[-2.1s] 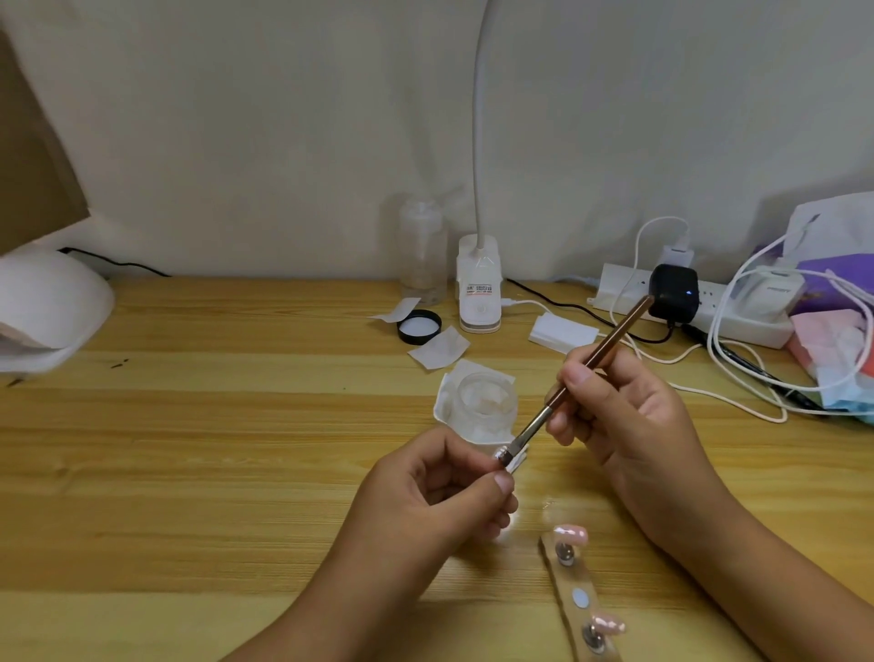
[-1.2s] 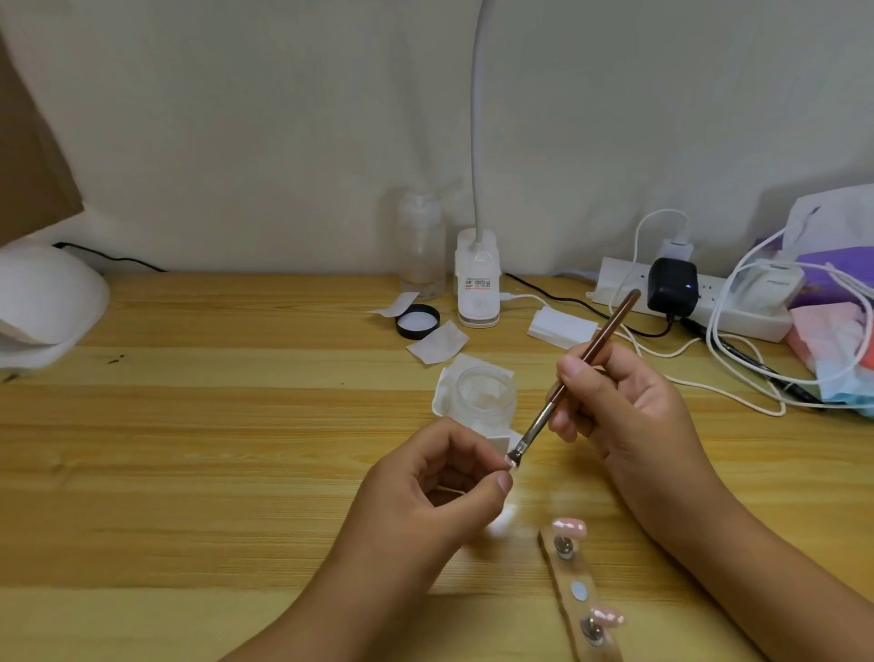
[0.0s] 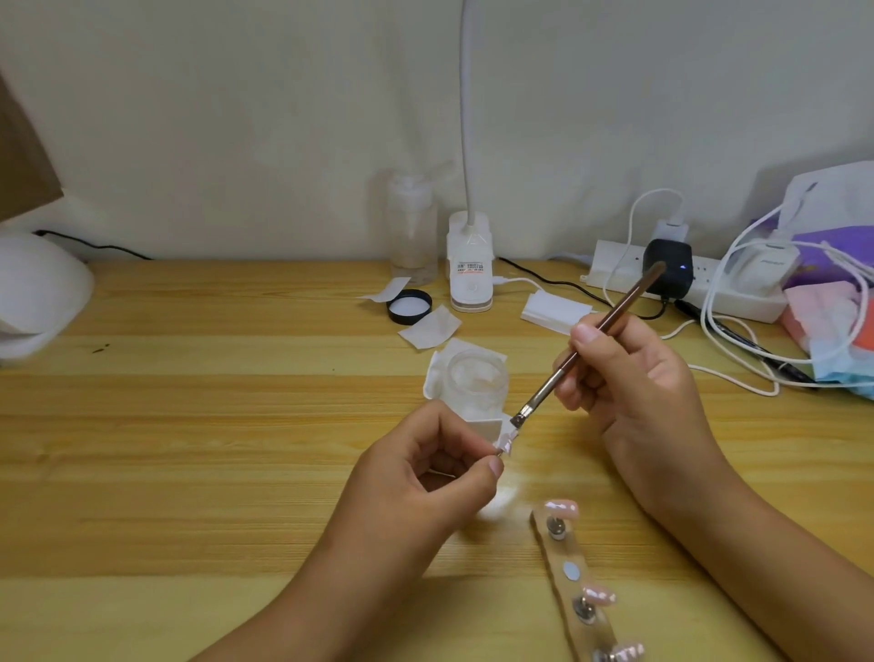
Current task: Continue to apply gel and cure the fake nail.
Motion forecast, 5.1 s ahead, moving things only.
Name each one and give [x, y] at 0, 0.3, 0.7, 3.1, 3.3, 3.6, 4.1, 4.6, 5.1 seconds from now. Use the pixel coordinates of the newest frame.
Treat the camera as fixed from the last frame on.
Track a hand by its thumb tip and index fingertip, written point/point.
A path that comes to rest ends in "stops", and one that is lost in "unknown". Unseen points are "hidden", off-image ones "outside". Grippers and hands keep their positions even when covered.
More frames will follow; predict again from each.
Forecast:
brown-handled nail brush: [587, 344] [573, 349] [571, 348] hidden hidden [651, 317] [622, 340] [561, 371] [548, 387]
pink fake nail on metal stand: [504, 444] [498, 444] [495, 441] hidden hidden [599, 569] stops
pink fake nail on metal stand: [594, 601] [594, 601] [594, 601] hidden hidden [413, 371] [401, 370] [417, 377] [427, 387]
right hand: [576, 333]/[570, 332] [564, 342]/[552, 339] [562, 341]/[551, 338] unknown

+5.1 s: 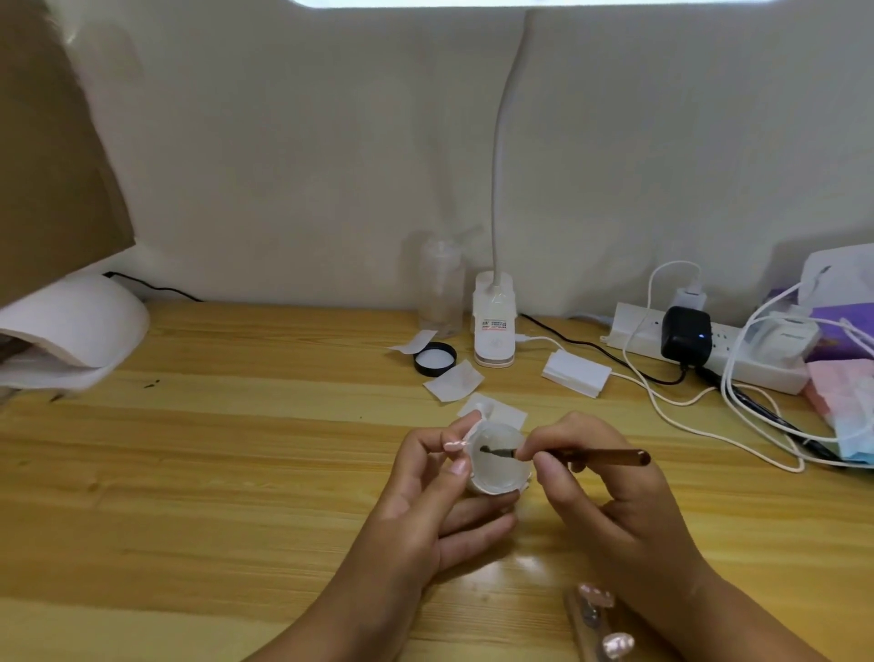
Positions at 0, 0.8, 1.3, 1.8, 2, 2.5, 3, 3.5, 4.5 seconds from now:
brown-handled nail brush: [568, 455] [645, 398] [613, 399] [604, 419] [598, 421] [622, 401] [592, 428] [590, 430] [595, 420]
pink fake nail on metal stand: [455, 449] [441, 433] [492, 474] [509, 484] [508, 482] [513, 486] [528, 514] [526, 513] [516, 492]
clear gel jar in tissue wrap: [496, 457] [481, 434] stops
left hand: [466, 456]/[480, 442] [455, 444]/[462, 442] [505, 507]/[497, 492] [513, 502]/[505, 488] [509, 505]/[508, 494] [517, 503]/[513, 496] [527, 533]/[526, 522] [528, 527]/[527, 517] [522, 519]/[518, 506]
right hand: [537, 449]/[515, 450] [625, 397]/[614, 398] [602, 391]/[590, 385] [607, 414]/[592, 413] [602, 419]/[584, 415] [611, 396]/[595, 382] [589, 406]/[580, 423] [588, 408]/[572, 417] [599, 400]/[580, 407]

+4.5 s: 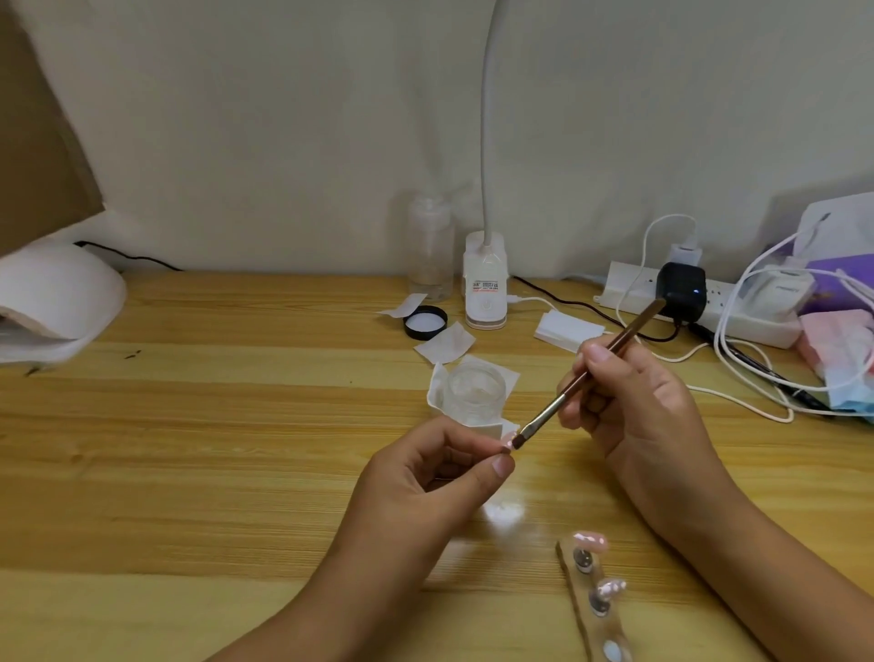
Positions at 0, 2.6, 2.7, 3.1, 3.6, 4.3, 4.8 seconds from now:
brown-handled nail brush: [589, 373] hidden hidden [612, 361] [579, 379] [602, 363] [640, 341]
pink fake nail on metal stand: hidden hidden hidden [396, 371] [444, 392] [441, 396] [430, 385]
clear gel jar in tissue wrap: [472, 390] [472, 390] [472, 390] [472, 390] [481, 400] [488, 407] [470, 392]

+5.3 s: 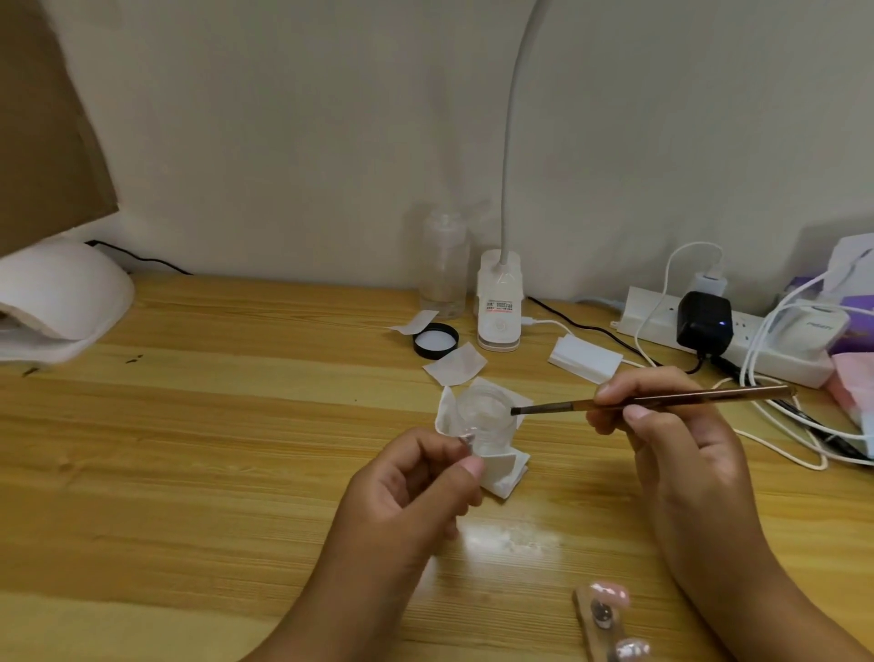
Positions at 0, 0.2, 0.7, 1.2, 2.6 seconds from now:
brown-handled nail brush: [653, 400] [642, 401] [630, 401] [620, 407] [642, 400]
pink fake nail on metal stand: [467, 444] [486, 449] [512, 478] [511, 479] [568, 552]
left hand: [485, 475]/[477, 474] [497, 488]/[491, 479] [514, 516]/[508, 493] [508, 508]/[502, 503] [586, 606]/[563, 560]
right hand: [623, 412]/[593, 401] [620, 414]/[589, 403] [626, 387]/[614, 398] [621, 409]/[591, 402] [605, 395]/[584, 371]

